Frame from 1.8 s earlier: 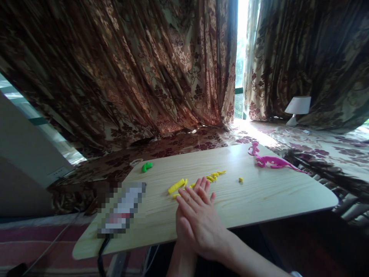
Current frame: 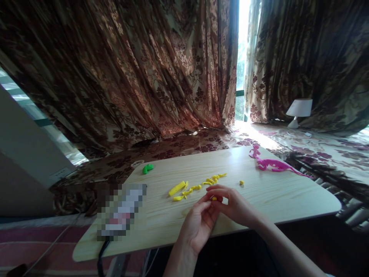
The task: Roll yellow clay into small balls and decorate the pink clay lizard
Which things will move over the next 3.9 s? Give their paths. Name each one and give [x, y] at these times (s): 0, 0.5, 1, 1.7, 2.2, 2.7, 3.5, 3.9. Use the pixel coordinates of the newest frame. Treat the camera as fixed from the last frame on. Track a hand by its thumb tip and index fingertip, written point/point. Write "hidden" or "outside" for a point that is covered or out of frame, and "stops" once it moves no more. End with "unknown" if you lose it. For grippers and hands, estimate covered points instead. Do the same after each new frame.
yellow clay stick: [177, 189] [177, 189] [177, 187] [174, 179] stops
thin yellow clay strip: [213, 180] [213, 180] [213, 180] [213, 180] [213, 180] [204, 179] [212, 179] [212, 179]
small yellow clay ball: [214, 199] [225, 184] [229, 187] [233, 192] stops
short yellow clay piece: [178, 199] [178, 199] [176, 196] [175, 192] [189, 194] [183, 197] hidden hidden
left hand: [212, 201]/[212, 190] [212, 193]/[210, 184] [179, 196]/[182, 191] [178, 195]/[179, 190] [198, 194]/[197, 192] [187, 198]/[190, 195] [188, 192]/[195, 188] [186, 192]/[191, 189]
right hand: [214, 201]/[206, 197] [228, 188]/[221, 185] [219, 187]/[211, 185] [198, 190]/[191, 186] [197, 184]/[195, 182] [207, 177]/[204, 174] [213, 180]/[210, 187] [211, 183]/[205, 180]

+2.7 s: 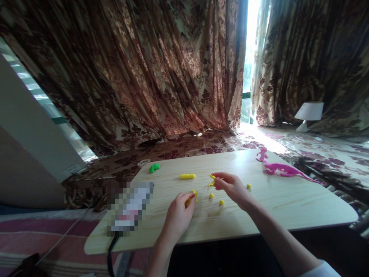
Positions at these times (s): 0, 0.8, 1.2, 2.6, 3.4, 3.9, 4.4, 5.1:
small yellow clay ball: hidden [195, 204] [197, 208] [209, 197] [208, 200] hidden hidden hidden
left hand: [195, 199]/[197, 196] [197, 192]/[203, 189] [195, 193]/[199, 190] [206, 198]/[208, 192] [207, 198]/[207, 189] [193, 196]/[201, 182] [188, 194]/[193, 180] [204, 200]/[208, 188]
right hand: [215, 179]/[212, 176] [221, 182]/[218, 189] [220, 185]/[213, 181] [213, 202]/[210, 198] [214, 209]/[202, 195] [201, 210]/[195, 188] [192, 219]/[188, 194] [202, 192]/[196, 179]

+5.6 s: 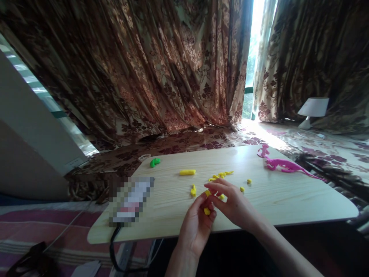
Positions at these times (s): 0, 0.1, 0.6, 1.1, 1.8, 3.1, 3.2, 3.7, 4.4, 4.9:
small yellow clay ball: [207, 211] [206, 212] [204, 212] [184, 209] [181, 209] [203, 208] [202, 207] [197, 202] hidden hidden
left hand: [205, 195]/[207, 192] [205, 195]/[207, 193] [208, 196]/[209, 196] [183, 193]/[184, 196] [180, 196]/[180, 189] [201, 196]/[201, 190] [205, 204]/[202, 192] [201, 196]/[202, 188] [191, 194]/[202, 182] unknown
right hand: [212, 196]/[205, 189] [211, 198]/[205, 196] [212, 199]/[208, 201] [220, 174]/[219, 173] [192, 174]/[193, 173] [210, 188]/[206, 189] [220, 184]/[216, 188] [213, 187]/[207, 195] [191, 209]/[187, 186] [184, 215]/[181, 189]

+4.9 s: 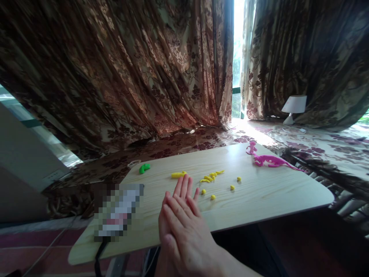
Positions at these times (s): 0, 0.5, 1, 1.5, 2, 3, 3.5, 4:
thin yellow clay strip: [212, 176] [212, 176] [212, 176] [212, 176] [220, 172] [218, 170] [211, 172] [211, 180]
small yellow clay ball: hidden hidden [211, 193] hidden hidden [221, 190] stops
right hand: [172, 222]/[169, 195] [181, 204]/[176, 187] [205, 173]/[200, 174] [223, 173]/[217, 170] [216, 176]/[212, 171] [220, 168]/[219, 166] [211, 168]/[207, 167] [207, 167]/[207, 167]

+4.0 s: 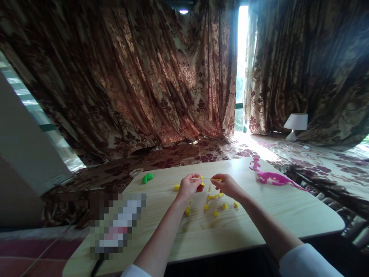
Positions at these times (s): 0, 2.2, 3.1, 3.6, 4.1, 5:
small yellow clay ball: [202, 184] hidden [192, 212] hidden hidden [207, 215]
right hand: [211, 180]/[211, 180] [182, 219]/[179, 195] [190, 209]/[186, 193] [181, 237]/[175, 209] [179, 235]/[174, 211] [204, 204]/[202, 213]

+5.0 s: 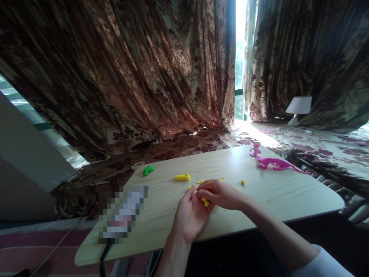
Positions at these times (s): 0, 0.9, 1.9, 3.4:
thin yellow clay strip: [221, 180] [221, 180] [209, 171] [202, 181]
small yellow clay ball: [206, 202] [212, 172] [221, 172] [232, 174]
left hand: [198, 184]/[207, 184] [212, 177]/[211, 169] [212, 175]/[212, 177] [181, 196]/[187, 180]
right hand: [203, 192]/[201, 200] [213, 169]/[212, 171] [224, 177]/[220, 175] [179, 221]/[174, 196]

